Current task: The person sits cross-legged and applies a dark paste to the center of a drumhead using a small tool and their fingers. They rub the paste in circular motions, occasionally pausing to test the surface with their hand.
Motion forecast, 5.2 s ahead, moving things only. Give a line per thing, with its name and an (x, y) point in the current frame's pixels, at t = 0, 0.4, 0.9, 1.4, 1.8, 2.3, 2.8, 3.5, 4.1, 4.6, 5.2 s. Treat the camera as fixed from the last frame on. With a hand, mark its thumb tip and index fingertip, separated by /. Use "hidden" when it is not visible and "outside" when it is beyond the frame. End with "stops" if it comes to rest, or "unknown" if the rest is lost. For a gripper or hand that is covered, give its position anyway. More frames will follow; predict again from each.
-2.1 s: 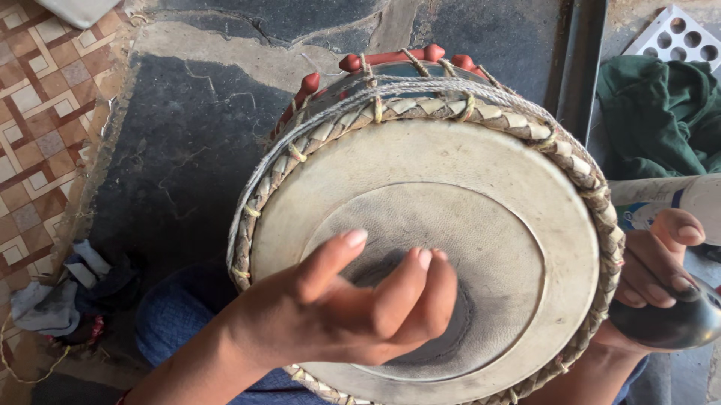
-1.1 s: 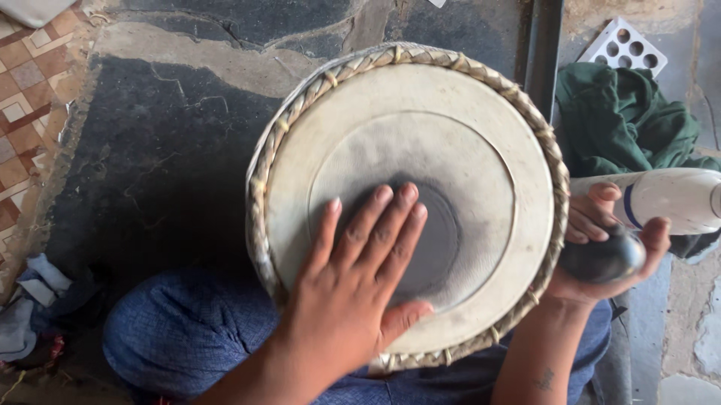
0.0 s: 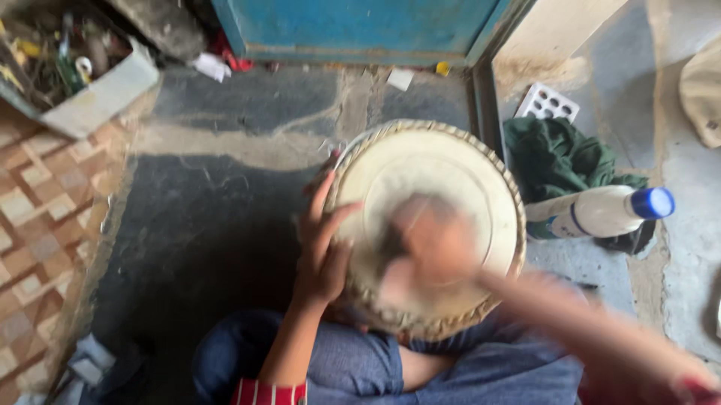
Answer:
rope-laced hand drum: (419, 231) (427, 223) (423, 225) (430, 240) (426, 227) (418, 228) (403, 218) (404, 209) (400, 232) (406, 250) (391, 230)
smooth black polishing stone: (403, 239) (422, 222) (441, 205) (451, 212) (425, 256) hidden hidden hidden hidden (436, 263) hidden
left hand: (356, 239)/(369, 202) (376, 224)/(364, 178) (399, 216)/(370, 169) (386, 218)/(357, 172) (370, 227)/(343, 179) (348, 221)/(329, 173) (324, 215)/(300, 180) (361, 236)/(321, 200) (423, 349)/(369, 312) (445, 272)/(435, 245) (390, 154)/(376, 139)
right hand: (394, 250)/(401, 202) (439, 177)/(457, 139) (450, 185)/(458, 165) (468, 162)/(482, 156) (418, 260)/(426, 215) (433, 158)/(473, 130) (365, 276)/(380, 224) (362, 285)/(377, 247) (375, 166)/(394, 142) (458, 259)/(459, 237) (480, 241)/(497, 212)

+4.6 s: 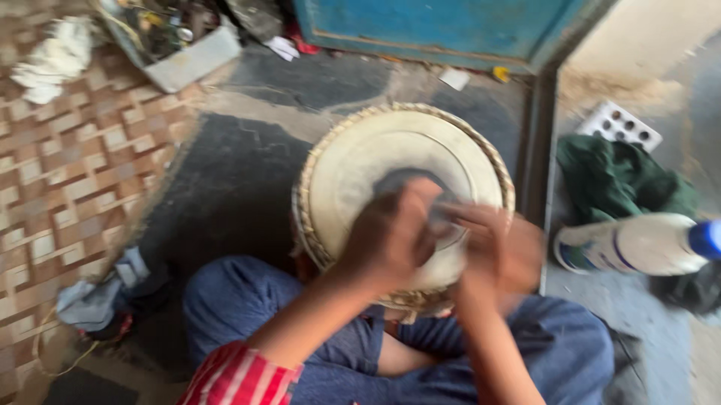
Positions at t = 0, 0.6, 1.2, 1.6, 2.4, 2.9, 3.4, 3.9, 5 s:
rope-laced hand drum: (403, 207) (408, 203) (403, 202) (404, 199) (401, 193) (405, 195) (400, 191) (416, 192) (411, 183)
left hand: (438, 236)/(433, 207) (418, 127)/(408, 112) (416, 134)/(405, 118) (420, 133)/(408, 116) (472, 235)/(468, 210) (419, 127)/(403, 112) (482, 267)/(480, 217) (424, 122)/(399, 89) (489, 225)/(480, 189)
right hand: (456, 228)/(460, 203) (500, 229)/(525, 202) (478, 223)/(525, 187) (486, 221)/(518, 182) (482, 216)/(523, 187) (491, 215)/(521, 186) (497, 216)/(526, 187) (503, 212)/(536, 184) (503, 205)/(540, 175)

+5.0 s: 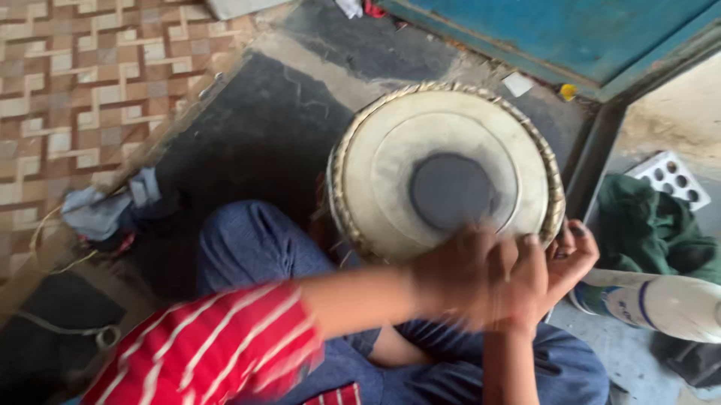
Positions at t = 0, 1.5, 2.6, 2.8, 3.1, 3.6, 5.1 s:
rope-laced hand drum: (444, 194) (441, 196) (439, 191) (438, 193) (437, 196) (432, 192) (434, 207)
left hand: (512, 260)/(515, 222) (453, 157)/(444, 139) (455, 182)/(450, 166) (484, 251)/(484, 230) (490, 233)/(489, 211) (466, 115)/(464, 93) (507, 248)/(526, 218)
right hand: (530, 242)/(577, 224) (528, 250)/(575, 232) (530, 238)/(592, 232) (525, 246)/(591, 243) (529, 232)/(562, 206) (509, 241)/(569, 213) (552, 234)/(572, 195)

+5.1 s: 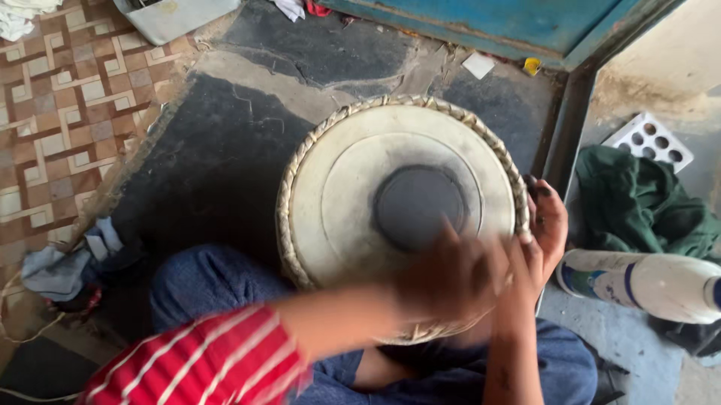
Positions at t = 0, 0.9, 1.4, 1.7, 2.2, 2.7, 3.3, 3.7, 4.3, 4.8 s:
rope-laced hand drum: (403, 219) (405, 210) (422, 259) (422, 263) (417, 269) (417, 267) (413, 268) (412, 267) (411, 273) (410, 273)
left hand: (482, 257)/(496, 224) (465, 397)/(450, 382) outside outside/(448, 389) outside/(412, 367) outside/(441, 353) outside/(441, 327) outside/(448, 329) (489, 397)/(461, 292) (494, 390)/(467, 293)
right hand: (527, 235)/(545, 186) (512, 231)/(526, 162) (544, 345)/(584, 241) (552, 374)/(595, 275) (556, 385)/(602, 285) (550, 382)/(603, 290) (541, 386)/(591, 290) (540, 381)/(584, 289) (534, 382)/(580, 294) (534, 386)/(582, 297)

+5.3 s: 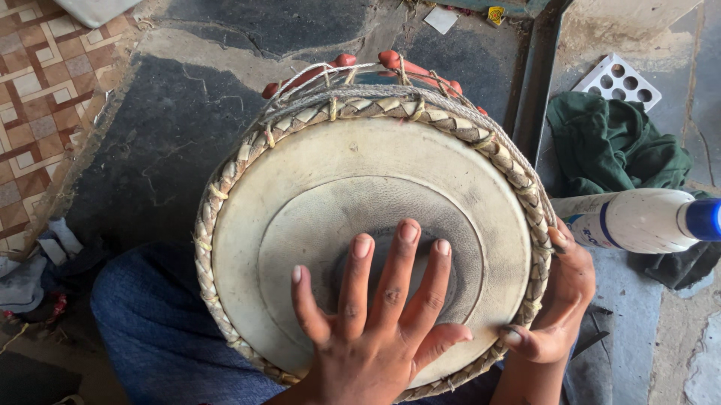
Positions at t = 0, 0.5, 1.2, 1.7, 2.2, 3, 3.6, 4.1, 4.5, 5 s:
rope-laced hand drum: (375, 236) (380, 238) (384, 240) (381, 237) (380, 235) (381, 235) (383, 235) (387, 236) (389, 226) (393, 225)
left hand: (471, 334)/(439, 247) (449, 361)/(405, 277) (451, 376)/(408, 287) (422, 387)/(389, 312) (391, 377)/(386, 362) (392, 361)/(391, 349) (397, 372)/(404, 349) (408, 386)/(402, 333) (416, 389)/(402, 301) (413, 396)/(403, 290)
right hand: (511, 333)/(550, 236) (513, 360)/(594, 282) (520, 366)/(601, 300) (520, 362)/(577, 306) (509, 363)/(544, 321) (507, 357)/(516, 345) (506, 355)/(518, 335) (506, 345)/(519, 322) (506, 326)/(518, 302) (512, 311)/(521, 287)

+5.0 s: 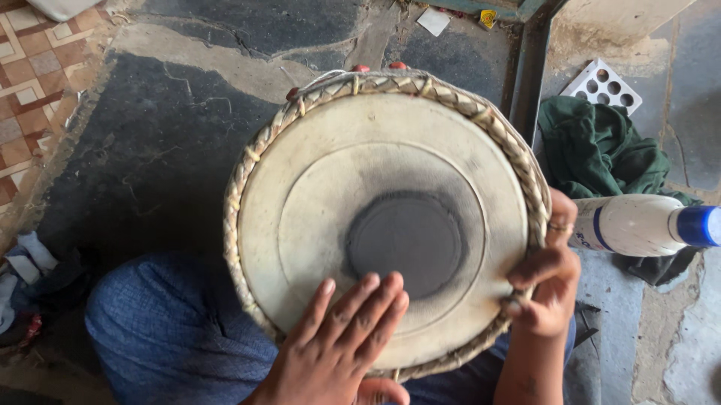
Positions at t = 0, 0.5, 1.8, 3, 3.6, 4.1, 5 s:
rope-laced hand drum: (386, 225) (394, 196) (394, 205) (398, 207) (395, 211) (396, 208) (381, 212)
left hand: (411, 398)/(399, 291) (429, 329)/(404, 225) (335, 142)/(303, 73) (344, 141)/(311, 72) (341, 149)/(304, 84) (347, 130)/(317, 64) (346, 124)/(349, 56)
right hand: (508, 309)/(515, 285) (509, 237)/(519, 199) (351, 304)/(351, 280) (440, 164)/(450, 133) (418, 204)/(427, 172) (376, 248)/(380, 216) (357, 258)/(364, 221)

